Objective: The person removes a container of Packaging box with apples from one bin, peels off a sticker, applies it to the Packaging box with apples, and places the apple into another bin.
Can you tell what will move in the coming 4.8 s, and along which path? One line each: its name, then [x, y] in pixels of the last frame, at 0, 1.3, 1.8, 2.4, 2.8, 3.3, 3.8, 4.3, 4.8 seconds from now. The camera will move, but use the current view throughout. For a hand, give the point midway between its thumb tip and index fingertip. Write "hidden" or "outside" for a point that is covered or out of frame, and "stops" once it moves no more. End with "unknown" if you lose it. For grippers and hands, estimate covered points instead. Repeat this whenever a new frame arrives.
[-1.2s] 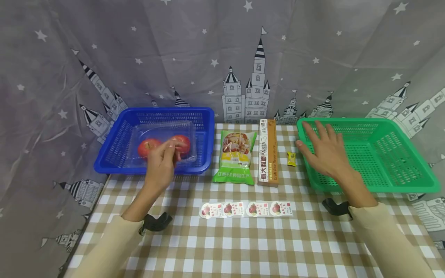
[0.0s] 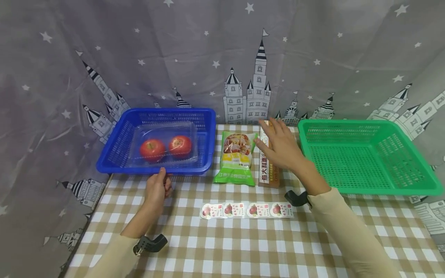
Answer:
right hand: [249, 130] [179, 133] [172, 138] [177, 140] [176, 138] [176, 137] [175, 136] [174, 134] [178, 132]

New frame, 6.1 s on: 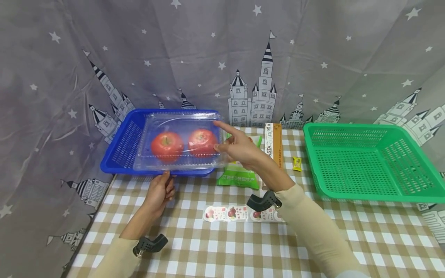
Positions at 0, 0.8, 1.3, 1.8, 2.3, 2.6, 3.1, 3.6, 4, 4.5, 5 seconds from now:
clear plastic box with two apples: [182, 141] [207, 160] [229, 187] [244, 212] [250, 233] [252, 240] stops
strip of fruit stickers: [250, 214] [250, 214] [250, 214] [250, 214] [250, 214] [250, 214] [250, 205] [249, 199] [248, 199] [250, 200] [249, 195]
single white fruit sticker: [215, 214] [215, 214] hidden hidden hidden hidden hidden hidden hidden hidden [218, 200]
left hand: [164, 175] [164, 179] [159, 178] [160, 178] [160, 178] [165, 174] [202, 207] [202, 203] [203, 204] [203, 204] [206, 201]
right hand: [207, 135] [235, 154] [260, 185] [275, 210] [282, 234] [282, 242] [280, 248] [279, 247] [277, 246] [283, 232] [289, 207]

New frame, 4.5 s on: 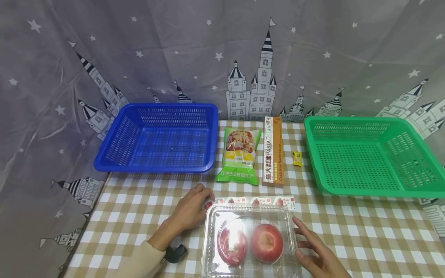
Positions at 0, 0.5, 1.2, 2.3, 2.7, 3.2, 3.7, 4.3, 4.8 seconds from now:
strip of fruit stickers: [250, 202] [249, 197] [246, 195] [249, 196] [250, 197] [252, 195] [248, 192] [252, 194] [252, 194]
single white fruit sticker: hidden [216, 198] [223, 193] [232, 197] [234, 200] [242, 199] [249, 202] [258, 205] [265, 209]
left hand: [201, 202] [204, 199] [212, 188] [227, 193] [224, 193] [218, 187] [210, 188] [205, 191] [198, 213]
right hand: [283, 231] [290, 206] [252, 196] [230, 193] [231, 195] [239, 194] [246, 196] [254, 198] [263, 207]

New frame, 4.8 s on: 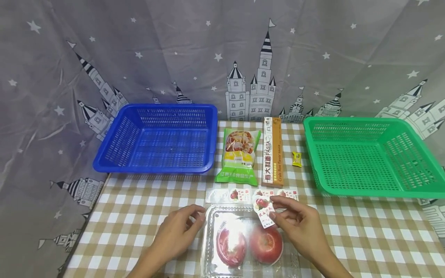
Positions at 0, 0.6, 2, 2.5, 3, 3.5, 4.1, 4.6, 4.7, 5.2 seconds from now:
single white fruit sticker: [264, 209] [274, 217] [265, 237] [265, 237] [265, 236] [265, 236] [266, 237] [266, 237] [266, 238] [267, 234]
left hand: [197, 214] [199, 224] [207, 224] [207, 223] [208, 223] [210, 226] stops
right hand: [262, 207] [268, 217] [265, 235] [262, 234] [257, 235] [258, 235] [308, 200] [336, 196] stops

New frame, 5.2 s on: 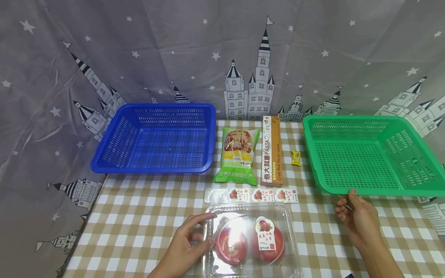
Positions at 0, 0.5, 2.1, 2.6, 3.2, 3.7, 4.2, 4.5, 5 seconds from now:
clear plastic box with two apples: [251, 242] [255, 229] [327, 171] [349, 156] [371, 153] [372, 154] [364, 158] stops
single white fruit sticker: [266, 234] [270, 219] [344, 158] [365, 143] [388, 137] [387, 143] [376, 149] [377, 151] [371, 149]
left hand: [206, 227] [208, 212] [275, 152] [298, 139] [326, 131] [334, 136] [332, 141] stops

